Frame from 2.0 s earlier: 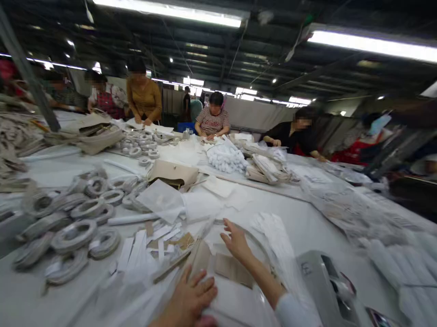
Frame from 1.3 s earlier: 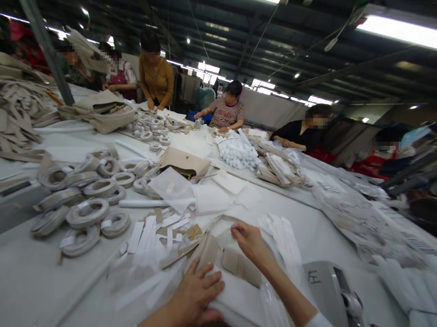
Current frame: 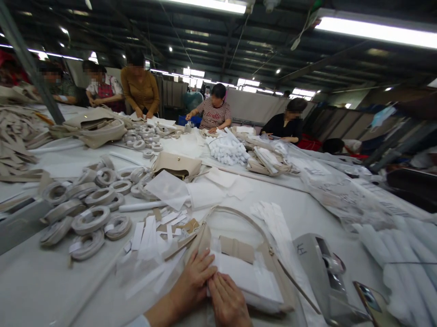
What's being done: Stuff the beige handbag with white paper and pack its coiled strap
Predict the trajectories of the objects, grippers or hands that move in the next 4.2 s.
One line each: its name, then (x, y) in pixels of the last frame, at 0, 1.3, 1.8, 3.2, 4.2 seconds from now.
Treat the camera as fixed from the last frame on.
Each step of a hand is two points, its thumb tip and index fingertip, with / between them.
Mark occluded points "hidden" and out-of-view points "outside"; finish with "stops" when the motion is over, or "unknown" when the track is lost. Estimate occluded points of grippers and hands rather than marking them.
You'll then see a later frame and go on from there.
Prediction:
translucent white wrapping strip: hidden outside outside (204, 305) (213, 260)
left hand: (205, 281)/(216, 267) (209, 256)/(214, 243) (215, 260)/(215, 246) (210, 286)/(212, 269) (207, 263)/(210, 265)
right hand: (217, 295)/(206, 285) (215, 264)/(213, 246) outside/(218, 317) (211, 299)/(201, 299) (216, 248)/(217, 258)

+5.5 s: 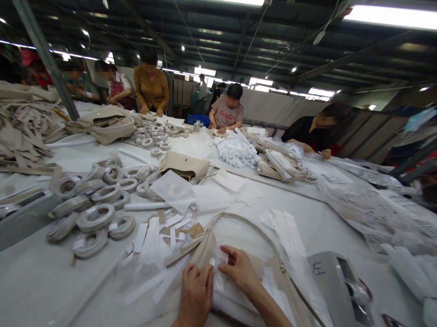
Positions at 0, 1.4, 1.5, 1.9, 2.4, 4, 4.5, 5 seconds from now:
piece of clear tape: hidden hidden hidden hidden hidden hidden outside (306, 312)
left hand: (207, 275)/(214, 270) (237, 306)/(222, 258) (239, 307)/(222, 260) (239, 302)/(224, 259) (239, 303)/(227, 260) (225, 302)/(222, 270) (225, 302)/(222, 271) (235, 301)/(227, 264)
right hand: (222, 266)/(218, 248) (228, 247)/(228, 236) (236, 244)/(235, 234) (225, 252)/(226, 238) (228, 246)/(226, 237) outside outside unknown

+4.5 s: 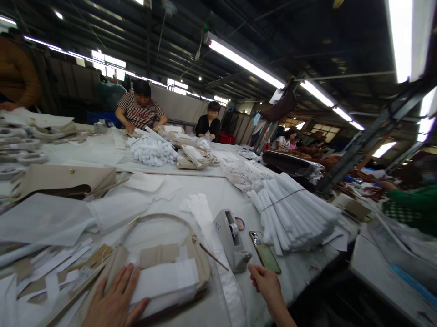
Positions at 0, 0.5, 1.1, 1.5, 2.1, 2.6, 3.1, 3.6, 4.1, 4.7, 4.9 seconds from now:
beige handbag: (156, 277) (159, 269) (157, 264) (154, 262) (156, 263) (156, 262) (152, 267) stops
translucent white wrapping strip: hidden hidden (119, 250) (117, 248) (120, 251) (121, 250) (111, 254) (111, 255) (108, 254) (113, 253) (112, 252)
piece of clear tape: (247, 261) (201, 254) (131, 245) (131, 250) (132, 251) (132, 252) (132, 252) hidden hidden hidden hidden
left hand: (142, 297)/(139, 270) (146, 289)/(139, 261) (146, 287)/(139, 258) (146, 286)/(139, 258) (146, 293)/(140, 258) (146, 294)/(139, 257) (145, 290)/(138, 258) (146, 291)/(137, 256) (146, 291)/(137, 258) (145, 291)/(136, 258) (140, 286)/(135, 259)

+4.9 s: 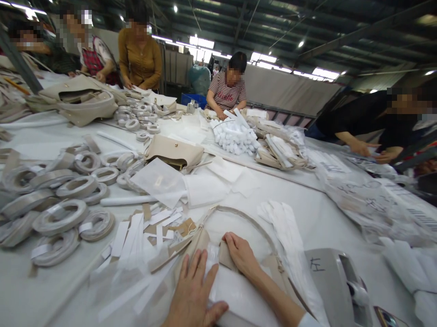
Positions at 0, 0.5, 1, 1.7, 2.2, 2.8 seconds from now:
beige handbag: (238, 286) (230, 303) (229, 304) (237, 287) (235, 304) (226, 289)
translucent white wrapping strip: (213, 262) (213, 302) (218, 321) (214, 325) stops
translucent white paper sheet: (128, 286) (128, 286) (126, 297) (122, 287) (138, 255) (146, 238)
pile of white and beige paper strips: (149, 233) (149, 233) (149, 233) (148, 241) (156, 239) (160, 238)
left hand: (222, 301)/(219, 264) (175, 286)/(165, 261) (178, 314)/(180, 289) (145, 316)/(138, 287) (136, 284)/(134, 258) (148, 267)/(151, 245)
right hand: (227, 233)/(223, 243) (206, 260)/(210, 262) (203, 259)/(207, 252) (216, 244)/(215, 256) (215, 274)/(225, 282) (208, 257)/(214, 277)

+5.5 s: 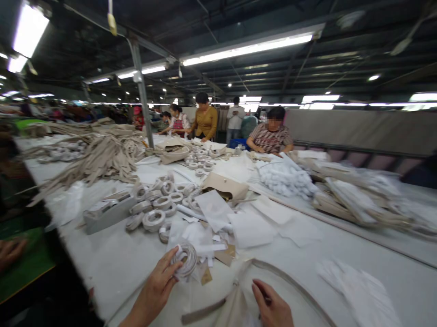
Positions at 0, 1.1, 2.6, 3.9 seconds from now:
beige handbag: (246, 313) outside stops
coiled beige strap: (184, 261) (284, 297) (288, 291) (285, 289)
left hand: (172, 276)/(181, 264) (282, 274)/(280, 262) (284, 275)/(284, 274) (200, 205)/(201, 206)
right hand: (255, 287)/(251, 283) (296, 295)/(298, 294) (290, 281)/(291, 280) (289, 269)/(283, 266)

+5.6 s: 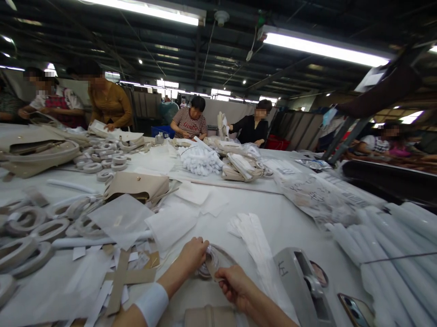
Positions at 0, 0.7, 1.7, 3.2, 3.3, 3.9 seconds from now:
short beige strip: (212, 264) (207, 255) (206, 249) stops
left hand: (202, 253)/(206, 250) (202, 254)/(203, 248) (203, 236)/(202, 239) (206, 241)/(206, 243) (204, 242)/(206, 243) (203, 248)/(206, 241)
right hand: (216, 273)/(219, 277) (210, 260)/(207, 258) (212, 249)/(209, 249) (209, 248)/(207, 251) (208, 247)/(205, 249) (207, 241)/(205, 245)

